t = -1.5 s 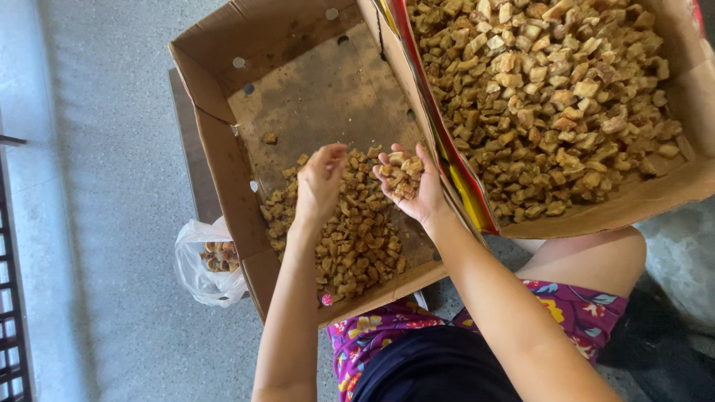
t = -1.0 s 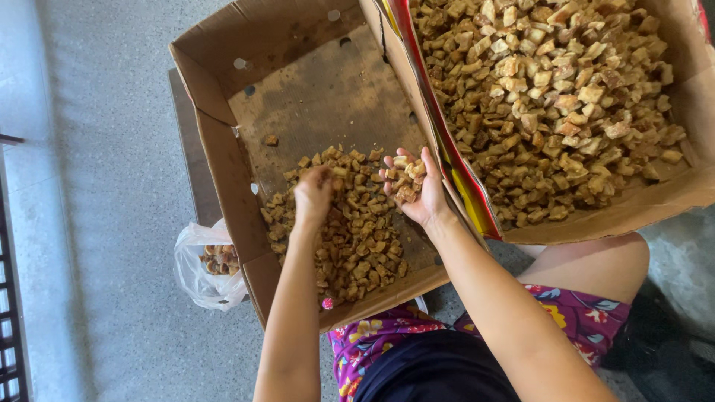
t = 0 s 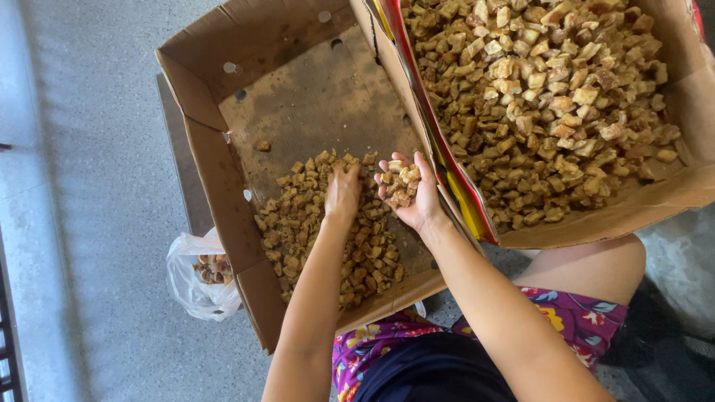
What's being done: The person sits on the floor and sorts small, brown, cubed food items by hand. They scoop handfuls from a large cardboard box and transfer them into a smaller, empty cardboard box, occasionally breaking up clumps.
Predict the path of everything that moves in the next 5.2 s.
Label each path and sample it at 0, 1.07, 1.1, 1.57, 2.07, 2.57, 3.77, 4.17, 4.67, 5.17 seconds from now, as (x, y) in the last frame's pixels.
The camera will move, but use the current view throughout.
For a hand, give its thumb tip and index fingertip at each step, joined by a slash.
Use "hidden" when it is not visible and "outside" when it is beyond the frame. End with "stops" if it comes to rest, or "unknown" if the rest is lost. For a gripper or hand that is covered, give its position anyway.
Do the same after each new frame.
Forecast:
handful of brown food cubes: (399, 183) (388, 185) (388, 186) (423, 165) outside hidden hidden hidden hidden hidden
left hand: (357, 183)/(357, 169) (359, 191)/(365, 157) (358, 190)/(362, 158) (318, 207)/(317, 194) (316, 206)/(314, 195) (353, 171)/(354, 150) (336, 163)/(335, 154) (346, 151)/(347, 140) (362, 172)/(358, 166) (364, 166)/(365, 159)
right hand: (419, 152)/(396, 156) (408, 154)/(380, 159) (408, 155)/(379, 160) (456, 130)/(422, 136) outside (394, 171)/(397, 164) (406, 168)/(399, 174) (409, 158)/(395, 167) (413, 161)/(399, 167) (423, 158)/(404, 166)

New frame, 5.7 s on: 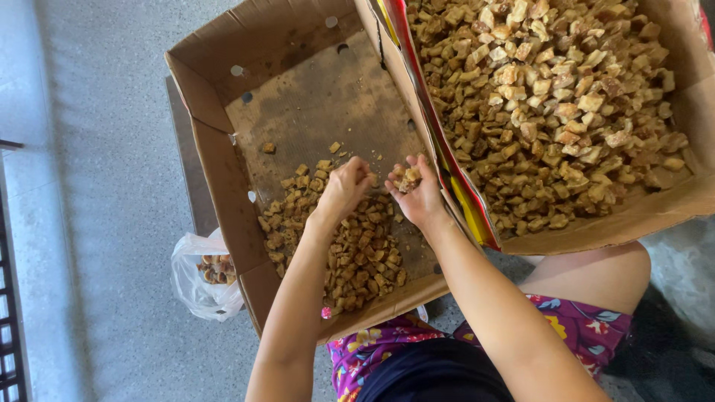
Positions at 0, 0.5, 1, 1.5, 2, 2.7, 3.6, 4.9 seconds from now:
left hand: (372, 178)/(367, 168) (366, 199)/(355, 191) (350, 192)/(355, 179) (310, 171)/(312, 161) (327, 191)/(327, 180) (332, 184)/(335, 169) (309, 181)/(304, 163) (315, 177)/(326, 156)
right hand: (424, 155)/(409, 159) (420, 155)/(404, 163) (419, 155)/(401, 162) (414, 155)/(398, 162) (414, 156)/(393, 160) (413, 155)/(391, 163) (604, 10)/(605, 10) (399, 164)/(378, 174)

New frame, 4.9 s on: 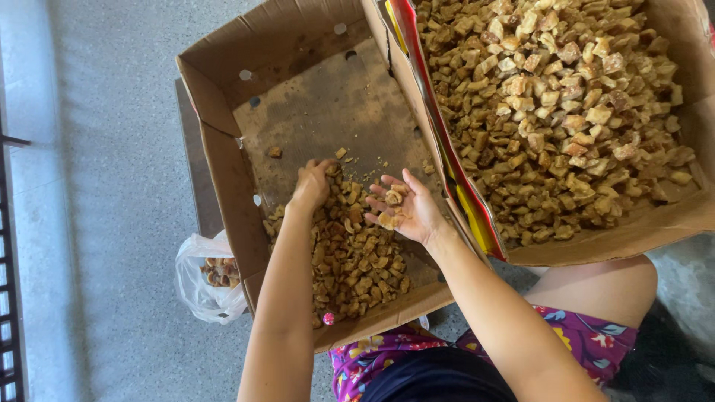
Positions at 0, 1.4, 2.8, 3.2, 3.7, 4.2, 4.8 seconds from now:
handful of brown food cubes: (392, 204) (400, 202) (409, 195) stops
left hand: (320, 181)/(331, 160) (340, 184)/(344, 183) (330, 207)/(325, 191) (323, 196)/(319, 191) (330, 200)/(343, 188) (331, 202)/(335, 198) (362, 206)/(371, 196)
right hand: (406, 171)/(385, 180) (413, 172)/(395, 175) (423, 166)/(402, 174) (426, 168)/(398, 167) (419, 167)/(399, 174) (427, 165)/(407, 167) (423, 170)/(400, 169)

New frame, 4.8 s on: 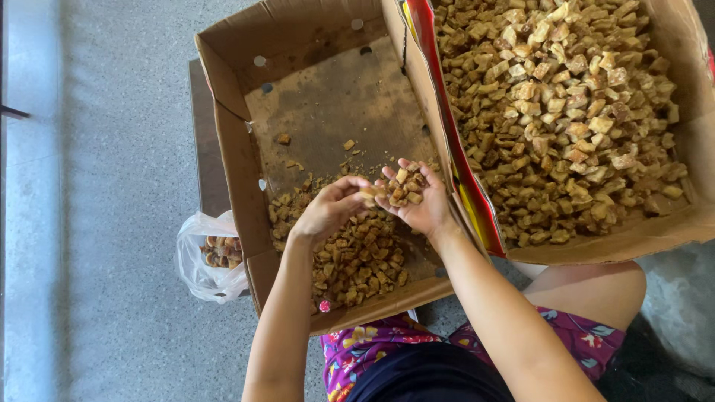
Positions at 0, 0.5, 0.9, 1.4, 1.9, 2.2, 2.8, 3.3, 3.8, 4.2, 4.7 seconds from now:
handful of brown food cubes: (404, 186) (413, 184) (413, 184) (414, 184) (413, 185) (413, 183) (410, 186) (407, 185) (409, 186) (410, 185) (436, 161)
left hand: (365, 194)/(373, 185) (324, 157)/(332, 150) (347, 188)/(341, 185) (313, 167)/(315, 158) (355, 184)/(360, 170) (353, 185)/(356, 172) (342, 181)/(347, 166) (358, 185)/(363, 157) (378, 203)/(375, 184) (349, 199)/(358, 197) (219, 256)/(209, 251)
right hand: (423, 164)/(401, 163) (429, 159)/(412, 159) (427, 161)/(413, 160) (428, 161)/(413, 159) (429, 160)/(414, 159) (428, 160)/(413, 158) (426, 161)/(409, 159) (424, 161)/(405, 159) (425, 161)/(403, 161) (424, 161)/(405, 160) (453, 133)/(440, 135)

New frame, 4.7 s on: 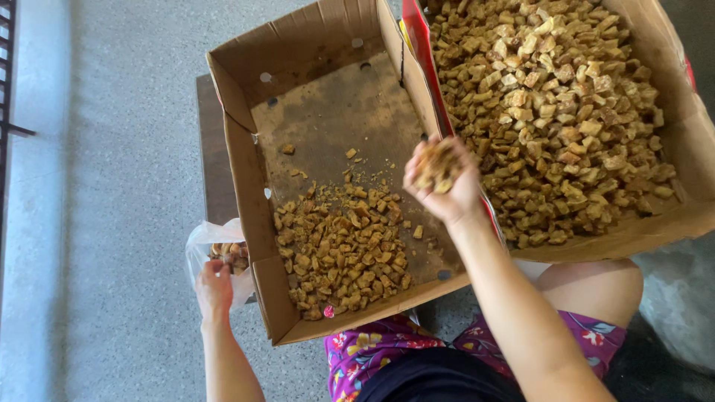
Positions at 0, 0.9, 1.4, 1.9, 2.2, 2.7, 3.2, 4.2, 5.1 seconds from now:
handful of brown food cubes: hidden hidden hidden hidden (398, 203) (413, 191) (407, 202) stops
left hand: (225, 264)/(215, 260) (363, 208)/(356, 200) (323, 199)/(326, 183) (359, 218)/(349, 207) (342, 205)/(333, 193) (381, 235)/(369, 218) (380, 216)/(374, 196) (390, 215)/(392, 202) (387, 210)/(389, 203)
right hand: (454, 139)/(441, 142) (399, 202)/(398, 196) (414, 192)/(409, 182) (386, 230)/(374, 213) (395, 202)/(384, 196) (415, 169)/(408, 179) (428, 177)/(402, 180) (420, 179)/(399, 177) (419, 181)/(398, 178)

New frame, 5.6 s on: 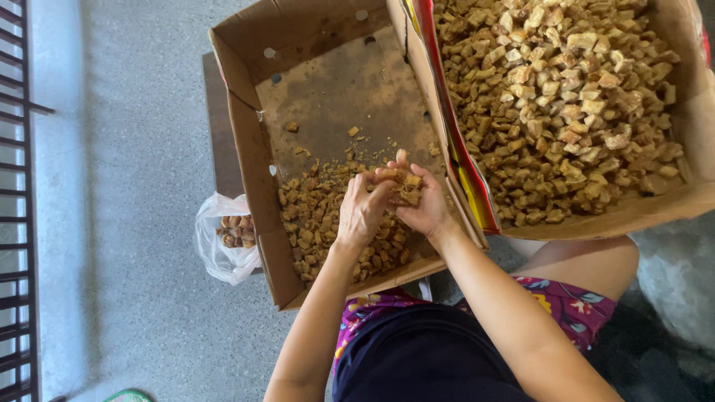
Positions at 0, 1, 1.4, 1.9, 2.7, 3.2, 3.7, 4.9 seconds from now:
handful of brown food cubes: hidden (416, 205) (421, 195) (422, 192) (425, 196) (417, 193) (417, 189) (410, 189)
left hand: (386, 191)/(390, 179) (393, 145)/(399, 133) (409, 146)/(412, 141) (386, 183)/(392, 171) (368, 193)/(372, 182) (394, 179)/(396, 170) (366, 192)/(367, 189) (360, 177)/(372, 161)
right hand: (414, 165)/(390, 163) (421, 188)/(415, 189) (431, 185)/(423, 179) (432, 171)/(425, 170) (434, 172)/(424, 175) (431, 171)/(416, 171) (433, 165)/(416, 162) (426, 166)/(412, 166)

